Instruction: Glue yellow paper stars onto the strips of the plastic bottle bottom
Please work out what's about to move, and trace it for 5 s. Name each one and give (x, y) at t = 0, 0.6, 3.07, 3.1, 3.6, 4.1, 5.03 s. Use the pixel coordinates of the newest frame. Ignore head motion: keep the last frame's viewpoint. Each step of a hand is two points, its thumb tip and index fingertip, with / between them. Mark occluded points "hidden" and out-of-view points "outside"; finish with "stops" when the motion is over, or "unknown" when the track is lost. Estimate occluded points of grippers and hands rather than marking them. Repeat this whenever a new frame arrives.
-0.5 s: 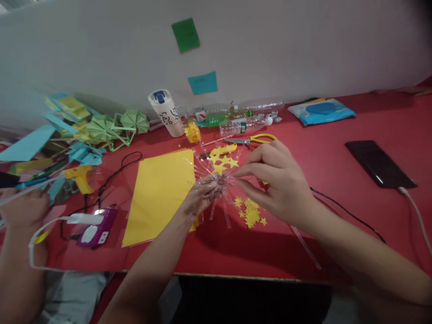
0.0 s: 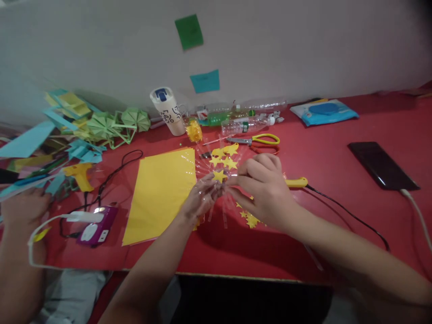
left hand: (217, 180)/(216, 174) (216, 174)/(211, 177) (221, 178)/(213, 183) (221, 178)/(213, 183) (218, 177)/(215, 180) stops
right hand: (228, 183)/(228, 187) (223, 189)/(228, 200) (233, 190)/(220, 188) (232, 190)/(221, 188) (244, 188)/(232, 193) (229, 190)/(227, 193) (234, 193)/(231, 197)

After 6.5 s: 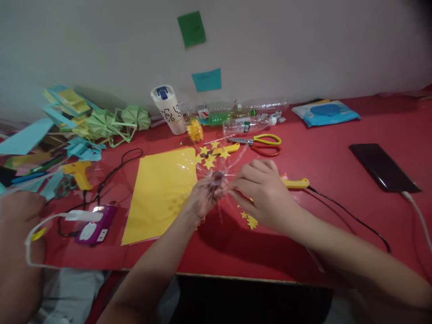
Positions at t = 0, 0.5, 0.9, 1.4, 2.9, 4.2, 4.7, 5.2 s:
left hand: (219, 173)/(219, 177) (224, 179)/(219, 180) (226, 182)/(221, 185) (226, 178)/(224, 183) (224, 179)/(222, 181) (223, 173)/(222, 178) (228, 178)/(224, 181) unknown
right hand: (231, 187)/(232, 194) (234, 184)/(231, 187) (235, 185)/(229, 186) (236, 184)/(228, 185) (233, 187)/(223, 180) (232, 187)/(228, 189) (240, 178)/(236, 182) (232, 187)/(233, 194)

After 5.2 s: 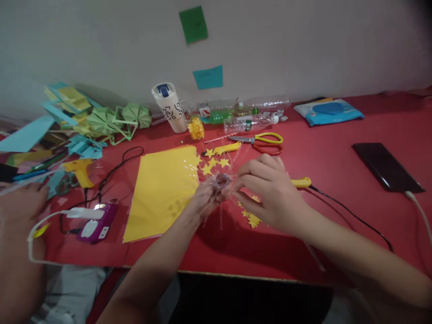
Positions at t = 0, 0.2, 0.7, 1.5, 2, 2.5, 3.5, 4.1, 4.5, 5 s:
right hand: (234, 186)/(235, 193) (233, 188)/(236, 199) (233, 185)/(235, 193) (249, 178)/(244, 184) (236, 183)/(239, 192) (234, 182)/(235, 191) (236, 183)/(230, 184) (237, 186)/(226, 188) (236, 191)/(228, 199) (236, 193)/(229, 202)

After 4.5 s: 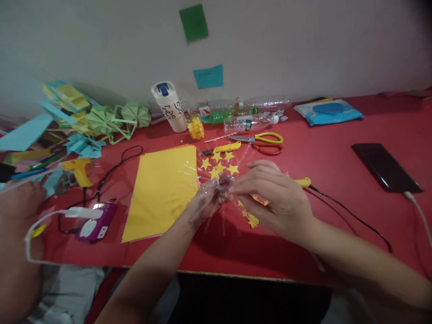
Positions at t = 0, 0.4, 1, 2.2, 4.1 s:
clear plastic bottle piece cut into strips with stars: (224, 182) (225, 182) (225, 182) (223, 179) (224, 172)
left hand: (229, 175)/(221, 183) (228, 180)/(223, 182) (230, 180)/(223, 187) (222, 177)/(221, 176) (181, 164)/(177, 153)
right hand: (236, 191)/(228, 199) (236, 193)/(229, 202) (238, 187)/(228, 188) (241, 180)/(237, 181) (265, 142)/(261, 139)

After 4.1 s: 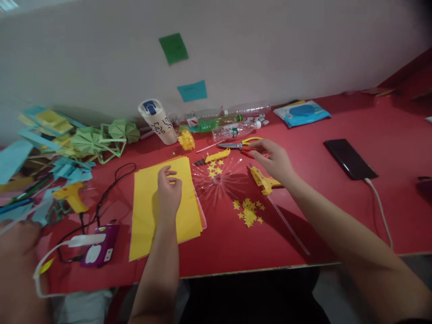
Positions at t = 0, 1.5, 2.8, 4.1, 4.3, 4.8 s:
left hand: (178, 179)/(172, 169) (249, 222)/(249, 221) (248, 215)/(250, 213) (246, 215)/(246, 218) stops
right hand: (251, 151)/(247, 149) (260, 200)/(259, 202) (255, 201)/(253, 203) (252, 198)/(251, 201) (253, 197)/(254, 203) (247, 207)/(249, 213)

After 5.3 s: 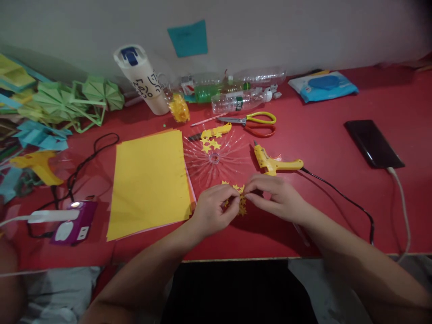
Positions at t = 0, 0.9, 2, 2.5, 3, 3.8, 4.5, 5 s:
yellow hot glue gun: (272, 164) (281, 164) (262, 187) (262, 187) (262, 188) (262, 189) (296, 152) (266, 189)
small yellow paper star: (242, 194) (210, 170) (213, 172) (213, 172) (214, 173) (214, 173) (219, 176) (239, 194)
left hand: (236, 196)/(238, 204) (206, 173)/(208, 179) (211, 176)/(212, 184) (210, 176)/(212, 184) (209, 176)/(212, 185) (209, 176)/(212, 184) (215, 179)/(215, 186) (235, 197)/(224, 205)
right hand: (249, 190)/(247, 197) (266, 172)/(268, 168) (250, 197)/(256, 203) (248, 200)/(256, 202) (248, 201)/(255, 203) (248, 201)/(260, 203) (272, 166)/(277, 159) (241, 194)/(242, 194)

